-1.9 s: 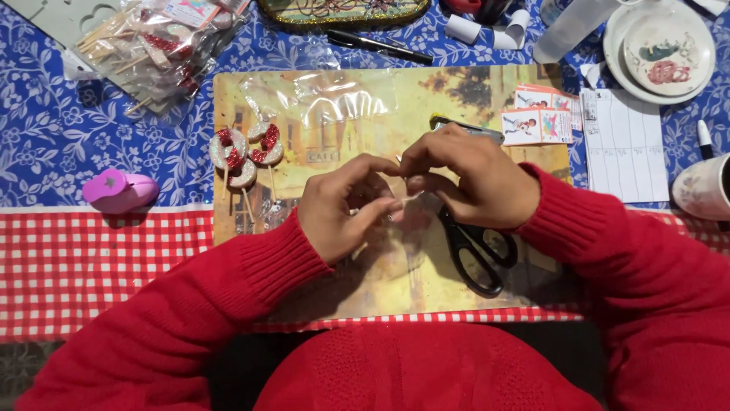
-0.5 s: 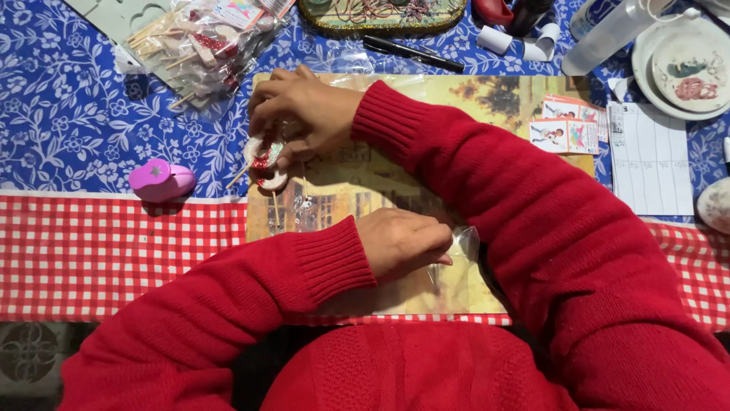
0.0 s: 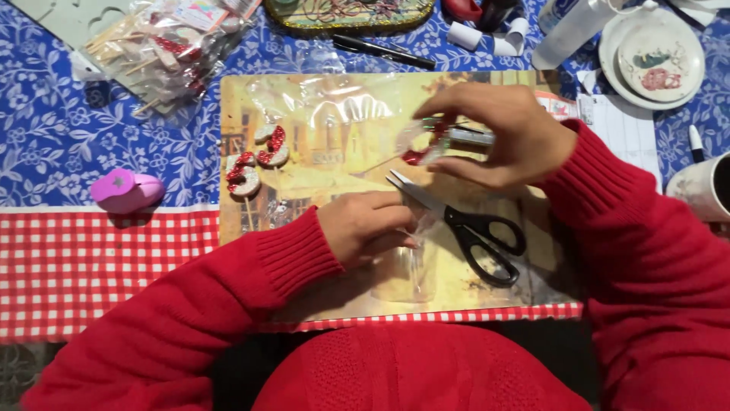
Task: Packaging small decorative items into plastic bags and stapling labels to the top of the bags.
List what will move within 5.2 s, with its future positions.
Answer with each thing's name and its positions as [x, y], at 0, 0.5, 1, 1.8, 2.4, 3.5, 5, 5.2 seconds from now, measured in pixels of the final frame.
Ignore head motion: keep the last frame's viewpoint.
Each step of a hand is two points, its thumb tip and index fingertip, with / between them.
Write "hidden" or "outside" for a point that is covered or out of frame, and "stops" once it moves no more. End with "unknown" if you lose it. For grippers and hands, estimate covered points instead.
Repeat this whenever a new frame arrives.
red and white glitter number 0 on a stick: [424, 139] [485, 161] [488, 166] [471, 190] [459, 211] [402, 220] [413, 214] [405, 200]
small clear plastic bag: [405, 260] [424, 240] [428, 245] [435, 252] [434, 252] [397, 228] [409, 213] [400, 203]
left hand: [412, 245]/[402, 228] [407, 232]/[384, 212] [411, 243]/[395, 217] [416, 243]/[410, 216] [424, 238]/[411, 220] [397, 179]/[386, 174] [401, 193]/[406, 184] [393, 182]/[399, 179]
right hand: [434, 169]/[420, 118] [490, 185]/[475, 134] [500, 188]/[471, 146] [489, 211]/[449, 173] [475, 230]/[435, 196] [413, 197]/[405, 192] [424, 186]/[422, 157] [430, 176]/[434, 149]

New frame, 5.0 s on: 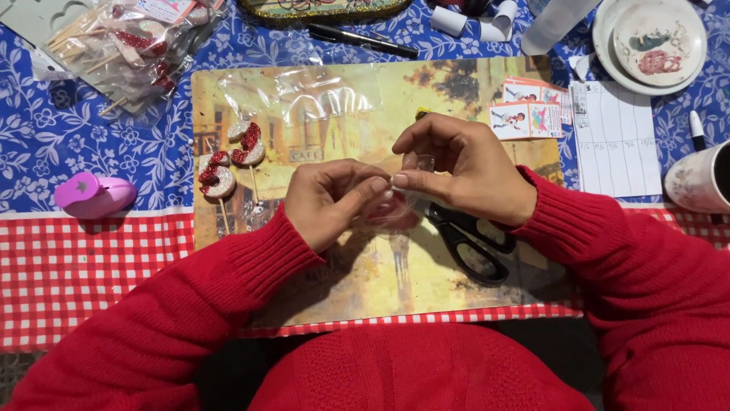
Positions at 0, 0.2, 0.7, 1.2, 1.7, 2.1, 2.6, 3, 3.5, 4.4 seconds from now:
red and white glitter number 0 on a stick: [389, 210] [380, 196] [382, 186] [373, 185] [371, 180] [371, 186] [363, 196] [362, 203] [362, 202] [369, 207]
small clear plastic bag: [388, 209] [378, 199] [380, 188] [373, 186] [371, 183] [371, 187] [363, 198] [359, 205] [360, 206] [365, 212]
colorful printed paper label: [525, 121] [525, 121] [525, 121] [525, 121] [525, 121] [525, 121] [525, 121] [525, 121] [508, 129] [394, 147]
left hand: [379, 188]/[385, 179] [370, 177]/[378, 174] [346, 155]/[343, 126] [356, 160]/[353, 138] [355, 155]/[346, 152] [359, 158]/[358, 141] [361, 161]/[366, 160] [361, 163]/[366, 162] [361, 164]/[365, 162] [367, 169]/[374, 165]
right hand: [401, 181]/[399, 151] [406, 170]/[410, 143] [416, 151]/[424, 132] [409, 162]/[407, 143] [408, 158]/[406, 149] [403, 161]/[401, 146] [403, 162]/[402, 164] [531, 121]/[527, 88] [510, 134]/[513, 106] [417, 133]/[423, 108]

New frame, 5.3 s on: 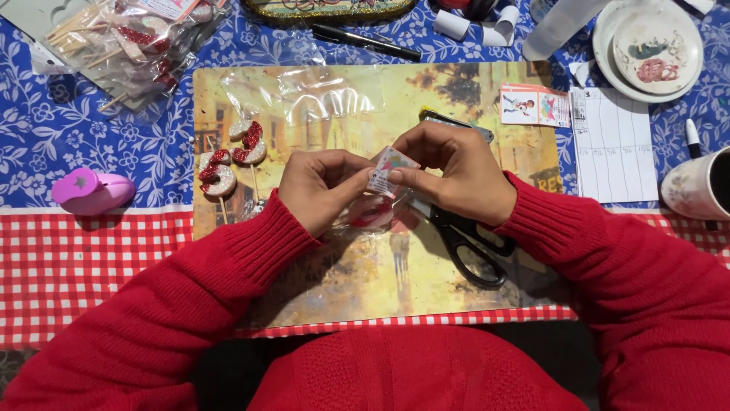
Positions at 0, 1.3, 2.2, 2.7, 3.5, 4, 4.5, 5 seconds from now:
red and white glitter number 0 on a stick: [371, 212] [379, 221] [378, 221] [372, 216] [369, 216] [367, 220] [366, 225] [364, 230]
small clear plastic bag: [367, 216] [372, 223] [374, 223] [370, 220] [367, 220] [399, 213] [378, 225] [371, 233]
colorful printed paper label: [391, 172] [396, 172] [396, 175] [389, 173] [394, 180] [408, 206] [398, 187] [394, 194]
yellow and black stapler: [456, 122] [456, 122] [456, 122] [456, 122] [442, 125] [413, 167] [442, 133] [432, 187]
left hand: [370, 174]/[376, 170] [366, 166]/[367, 174] [380, 190]/[380, 183] [376, 184]/[376, 182] [375, 189]/[376, 184] [385, 215]/[390, 204] [375, 197]/[380, 192] [378, 200]/[377, 199]
right hand: [395, 178]/[393, 155] [400, 178]/[393, 153] [398, 179]/[392, 154] [468, 144]/[474, 109] [440, 142]/[435, 125] [421, 170]/[414, 174] [438, 155]/[428, 139] [435, 198]/[416, 165]

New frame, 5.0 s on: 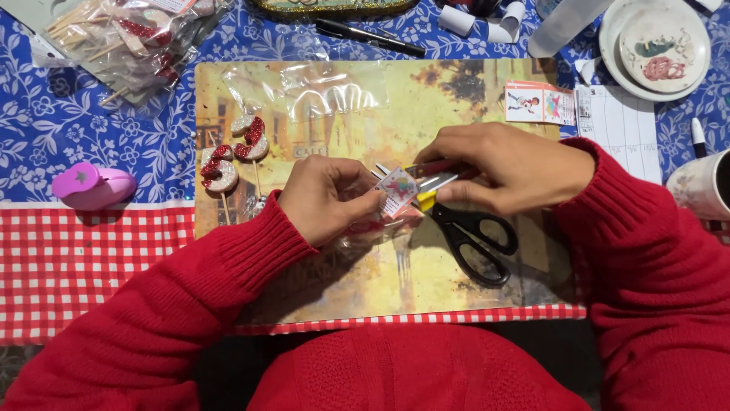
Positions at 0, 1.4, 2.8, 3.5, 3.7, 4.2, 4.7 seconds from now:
red and white glitter number 0 on a stick: [365, 226] hidden [372, 226] hidden hidden hidden [385, 228]
small clear plastic bag: [372, 229] [371, 214] [374, 229] [402, 219] [405, 215] [385, 218] [384, 233]
colorful printed paper label: [396, 191] [396, 197] [403, 186] [411, 201] [409, 195] [411, 184] [411, 190]
yellow and black stapler: [436, 185] [410, 208] [453, 167] [423, 163] [425, 149] [442, 140] [434, 190]
left hand: [379, 197]/[378, 196] [388, 203]/[380, 193] [377, 195]/[376, 193] [388, 217]/[395, 204] [389, 215]/[393, 205] [380, 191]/[384, 188] [389, 199]/[388, 193]
right hand: [438, 195]/[418, 161] [408, 226]/[402, 197] [454, 193]/[446, 164] [424, 175]/[414, 159] [424, 156]/[418, 156] [454, 145]/[432, 128] [430, 218]/[420, 169]

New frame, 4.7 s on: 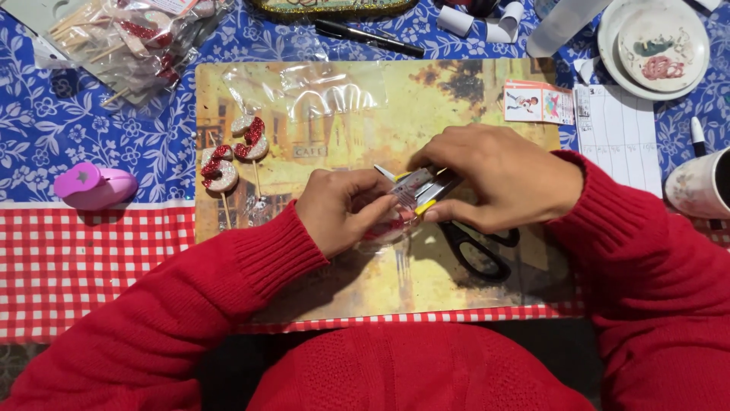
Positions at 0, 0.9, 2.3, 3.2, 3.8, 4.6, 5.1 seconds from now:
colorful printed paper label: [411, 190] [419, 197] [410, 192] [411, 205] [411, 198] hidden hidden
yellow and black stapler: [435, 190] [434, 206] [447, 147] [447, 186] [419, 206] [400, 218] [407, 205]
left hand: [390, 199]/[388, 193] [393, 200]/[391, 193] [385, 192]/[385, 189] [389, 200]/[388, 192] [390, 201]/[393, 188] [411, 237]/[380, 206] [404, 240]/[391, 188]
right hand: [430, 218]/[420, 169] [433, 234]/[410, 190] [439, 174]/[438, 146] [442, 217]/[425, 175] [416, 237]/[397, 192] [414, 233]/[402, 205] [411, 232]/[393, 187]

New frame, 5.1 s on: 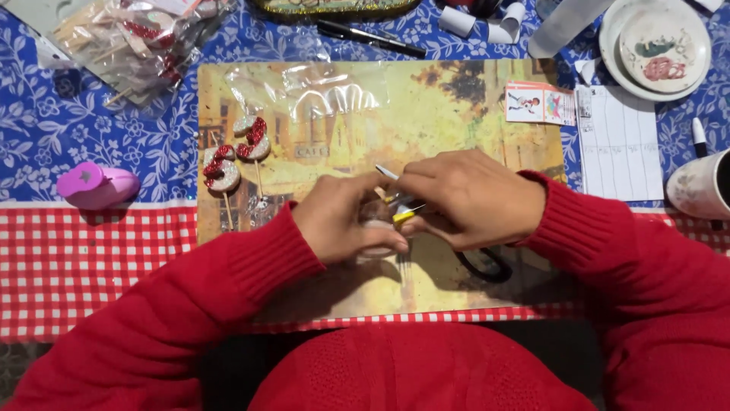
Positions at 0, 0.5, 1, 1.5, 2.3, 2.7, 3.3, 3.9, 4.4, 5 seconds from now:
red and white glitter number 0 on a stick: hidden [373, 232] [379, 208] [307, 145] [148, 49] hidden hidden hidden hidden [205, 109]
small clear plastic bag: [374, 228] [374, 234] [380, 210] [305, 148] [145, 61] [192, 100] stops
colorful printed paper label: hidden [414, 197] [399, 154] [320, 76] outside [190, 47] stops
yellow and black stapler: [407, 209] [446, 148] [436, 134] [430, 130] [436, 122] [435, 125] [448, 129] [448, 129] [448, 129] hidden
small clear plastic bag: [335, 91] [335, 91] [335, 91] [335, 91] [335, 91] [335, 91] [362, 76] hidden [184, 205] [306, 238]
red and white glitter number 3 on a stick: [252, 137] [252, 137] [252, 137] [252, 137] [252, 137] [252, 137] [252, 137] [252, 137] [325, 148] [415, 161]
left hand: [405, 244]/[392, 192] [380, 222]/[389, 189] [364, 185]/[379, 174] [292, 102]/[301, 95] [108, 7]/outside [314, 130]/[298, 113] [358, 73]/[354, 57] [241, 74]/[239, 72] [248, 105]/[238, 92] [351, 162]/[341, 152]
right hand: [412, 235]/[394, 191] [446, 158]/[430, 144] [431, 156]/[428, 124] [428, 151]/[427, 113] [429, 143]/[432, 105] [430, 139]/[431, 108] [432, 137]/[434, 107] [288, 168]/[284, 155] [280, 170]/[256, 147] [415, 182]/[408, 137]

